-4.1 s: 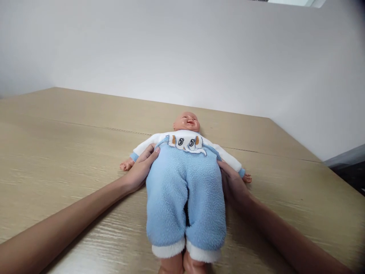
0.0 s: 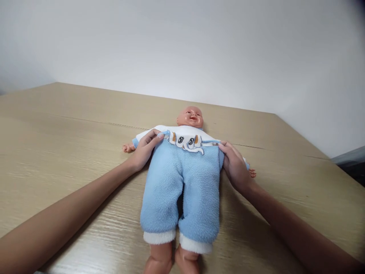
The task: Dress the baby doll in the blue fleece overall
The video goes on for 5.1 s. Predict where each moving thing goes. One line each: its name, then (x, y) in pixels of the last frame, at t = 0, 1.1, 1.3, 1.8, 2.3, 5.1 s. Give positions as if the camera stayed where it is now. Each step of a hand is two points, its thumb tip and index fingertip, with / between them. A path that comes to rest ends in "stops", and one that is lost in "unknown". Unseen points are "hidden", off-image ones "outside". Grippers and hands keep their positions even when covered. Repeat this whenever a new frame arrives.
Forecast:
left hand: (165, 134)/(162, 141) (159, 137)/(159, 137) (159, 137)/(159, 137) (155, 142)/(156, 136) (152, 131)/(153, 134) unknown
right hand: (217, 144)/(218, 151) (153, 138)/(151, 135) (151, 133)/(150, 130) (170, 125)/(163, 118) (163, 126)/(170, 133) (192, 126)/(195, 127)

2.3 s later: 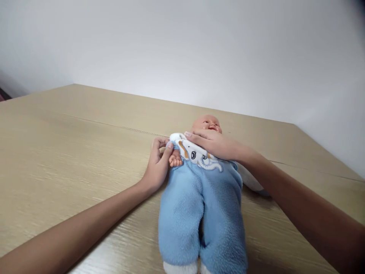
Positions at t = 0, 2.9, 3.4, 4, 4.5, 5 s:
right hand: (183, 139)/(188, 145) (212, 139)/(213, 139) (211, 140)/(213, 139) (207, 143)/(211, 143) (204, 150)/(209, 151) (205, 147)/(212, 152)

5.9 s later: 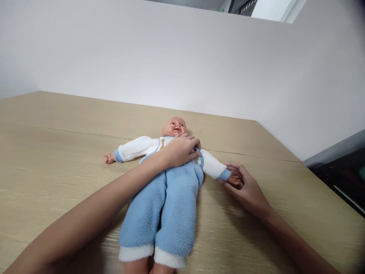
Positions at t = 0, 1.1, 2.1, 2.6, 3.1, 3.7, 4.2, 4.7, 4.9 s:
left hand: (201, 155)/(199, 150) (208, 149)/(200, 148) (193, 143)/(186, 148) (185, 141)/(186, 138) (185, 142)/(186, 138) (185, 142)/(189, 138) (197, 145)/(196, 143) (198, 163)/(193, 161) (197, 158)/(193, 158)
right hand: (220, 179)/(224, 166) (198, 159)/(195, 163) unknown

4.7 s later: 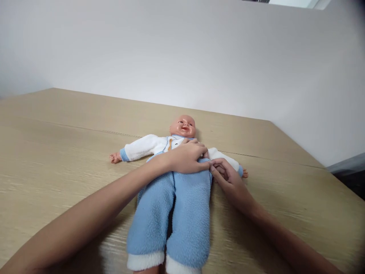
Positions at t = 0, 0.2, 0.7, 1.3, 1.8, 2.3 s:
baby doll in white top: (178, 162) (178, 162) (178, 162) (178, 162) (177, 162) (171, 157)
blue fleece overall: (173, 194) (174, 194) (173, 193) (172, 194) (172, 194) (164, 192)
left hand: (212, 165)/(205, 163) (210, 160)/(205, 159) (212, 163)/(208, 160) (219, 169)/(220, 155) (215, 147)/(213, 137) (180, 117)/(184, 122)
right hand: (209, 167)/(210, 168) (224, 173)/(227, 164) (230, 178)/(233, 167) (238, 174)/(236, 161) (210, 184)/(206, 170) (193, 150)/(183, 154)

